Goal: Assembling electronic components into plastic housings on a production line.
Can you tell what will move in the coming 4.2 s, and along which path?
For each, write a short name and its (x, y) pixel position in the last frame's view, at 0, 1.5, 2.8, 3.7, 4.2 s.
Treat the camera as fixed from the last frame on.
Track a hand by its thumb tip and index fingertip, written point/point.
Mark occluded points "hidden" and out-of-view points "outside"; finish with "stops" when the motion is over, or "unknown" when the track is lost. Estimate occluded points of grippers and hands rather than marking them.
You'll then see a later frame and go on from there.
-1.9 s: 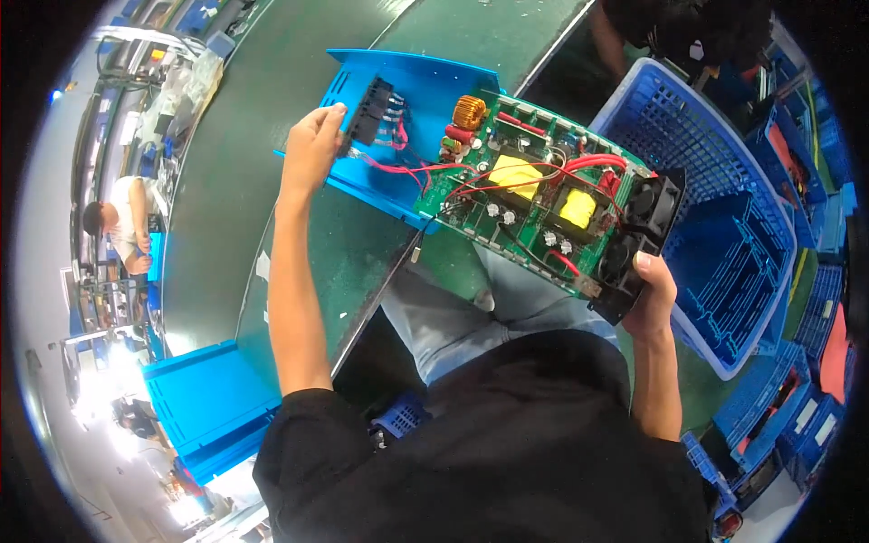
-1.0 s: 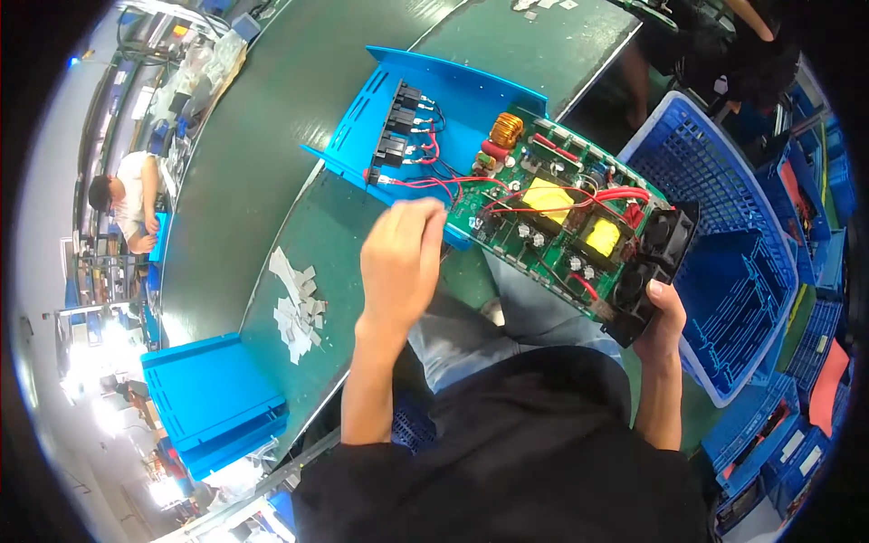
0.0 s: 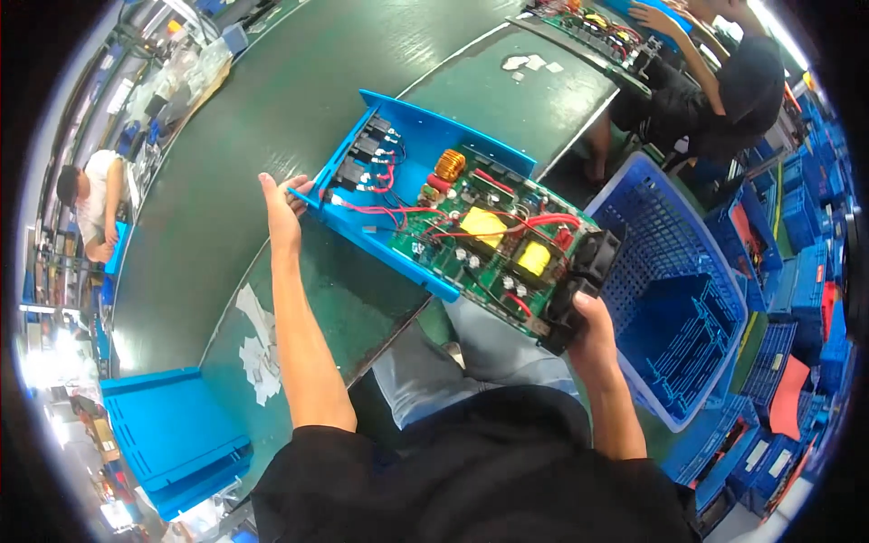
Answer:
blue housing shell: (414, 190) (481, 230) (385, 200) (193, 157) (193, 157)
green circuit board with fans and socket panel: (502, 242) (486, 222) (381, 182) (182, 148) (182, 148)
left hand: (265, 175)/(303, 177) (452, 249)/(451, 292) (444, 377)/(431, 368) (357, 470)/(343, 472) (324, 437)/(303, 435)
right hand: (582, 295)/(559, 272) (563, 275)/(551, 263) (475, 182)/(465, 193) (267, 112)/(266, 132) (732, 294)/(712, 284)

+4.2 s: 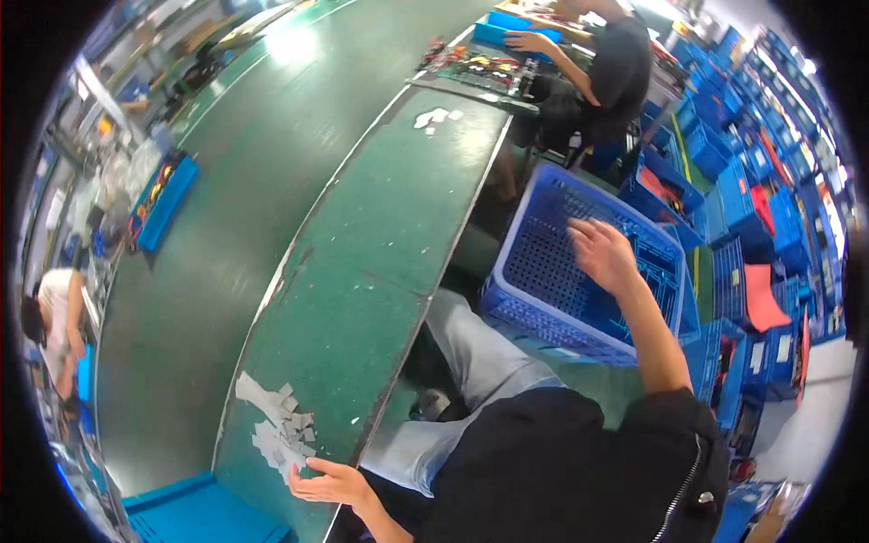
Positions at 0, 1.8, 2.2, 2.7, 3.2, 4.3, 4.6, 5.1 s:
green circuit board with fans and socket panel: (482, 68) (456, 65) (408, 147) (437, 199) (421, 210) (413, 216) stops
blue housing shell: (204, 516) (204, 516) (204, 516) (204, 516) (204, 532) (133, 378) (181, 205) (316, 329)
left hand: (310, 463)/(295, 469) (315, 469)/(294, 484) (317, 461)/(294, 474) outside (179, 542)/outside (50, 354)/(47, 368) unknown
right hand: (595, 228)/(573, 229) (533, 58)/(532, 58) (498, 142)/(494, 140) (514, 191)/(504, 193) (506, 205)/(504, 205) (252, 461)/(212, 368) (285, 284)/(300, 152) (432, 296)/(399, 226)

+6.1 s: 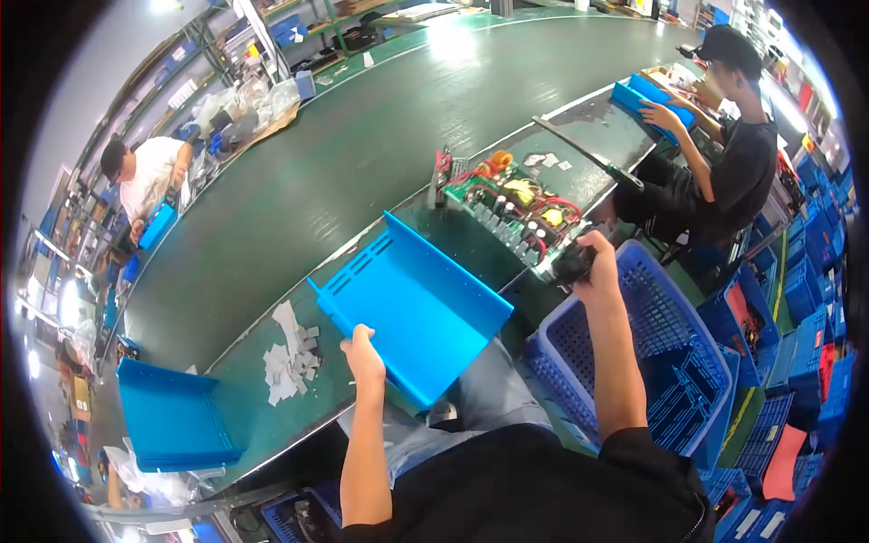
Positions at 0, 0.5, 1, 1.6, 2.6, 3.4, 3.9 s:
green circuit board with fans and socket panel: (523, 213) (576, 209) (577, 341) (579, 360) (560, 360) (553, 350) (531, 345)
blue housing shell: (411, 307) (439, 270) (427, 267) stops
left hand: (366, 324)/(370, 330) (390, 289)/(357, 284) (420, 248)/(467, 237) (466, 260)/(449, 237) (441, 261)/(435, 241) (426, 265)/(420, 246) (401, 254)/(400, 250)
right hand: (585, 233)/(580, 236) (667, 257)/(644, 239) (663, 390)/(644, 351) (635, 414)/(621, 392) (619, 399)/(604, 383) (616, 391)/(607, 369) (591, 381)/(587, 361)

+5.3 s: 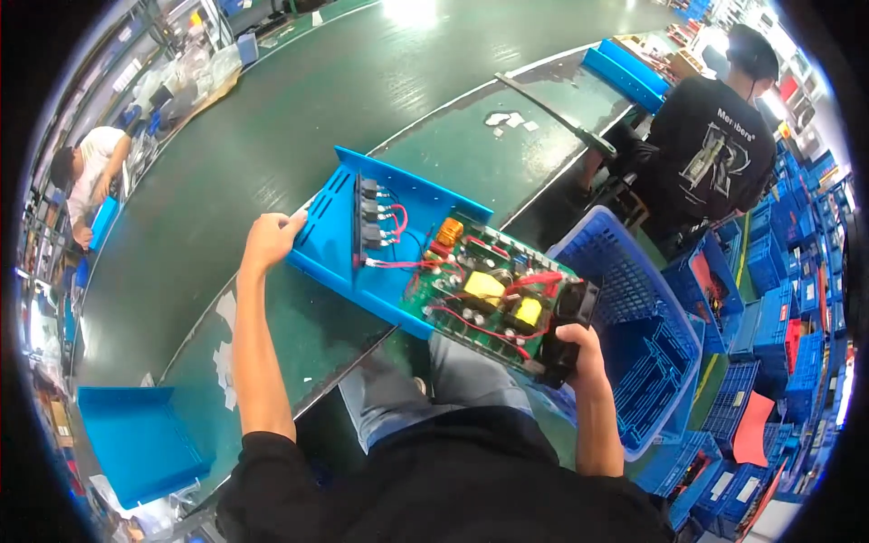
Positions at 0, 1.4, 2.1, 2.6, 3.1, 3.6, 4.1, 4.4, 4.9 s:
green circuit board with fans and socket panel: (496, 296) (408, 245) (341, 214) (276, 130) (217, 98) stops
blue housing shell: (384, 244) (399, 254) (342, 228) (285, 149) (227, 110) stops
blue housing shell: hidden hidden hidden hidden hidden hidden (636, 359) (639, 351) (669, 350)
left hand: (304, 210)/(287, 232) (337, 263)/(350, 278) (339, 257)/(335, 268) (256, 412)/(246, 409) (268, 411)/(261, 411) (262, 392)/(245, 395) (246, 383)/(229, 388) (241, 378)/(231, 382) (347, 369)/(342, 364)
right hand: (565, 329)/(551, 307) (488, 330)/(458, 340) (413, 234)/(410, 243) (340, 134)/(341, 148) (258, 101)/(253, 108) (627, 171)/(594, 156) (651, 362)/(651, 365) (641, 358)/(645, 359) (697, 355)/(698, 375)

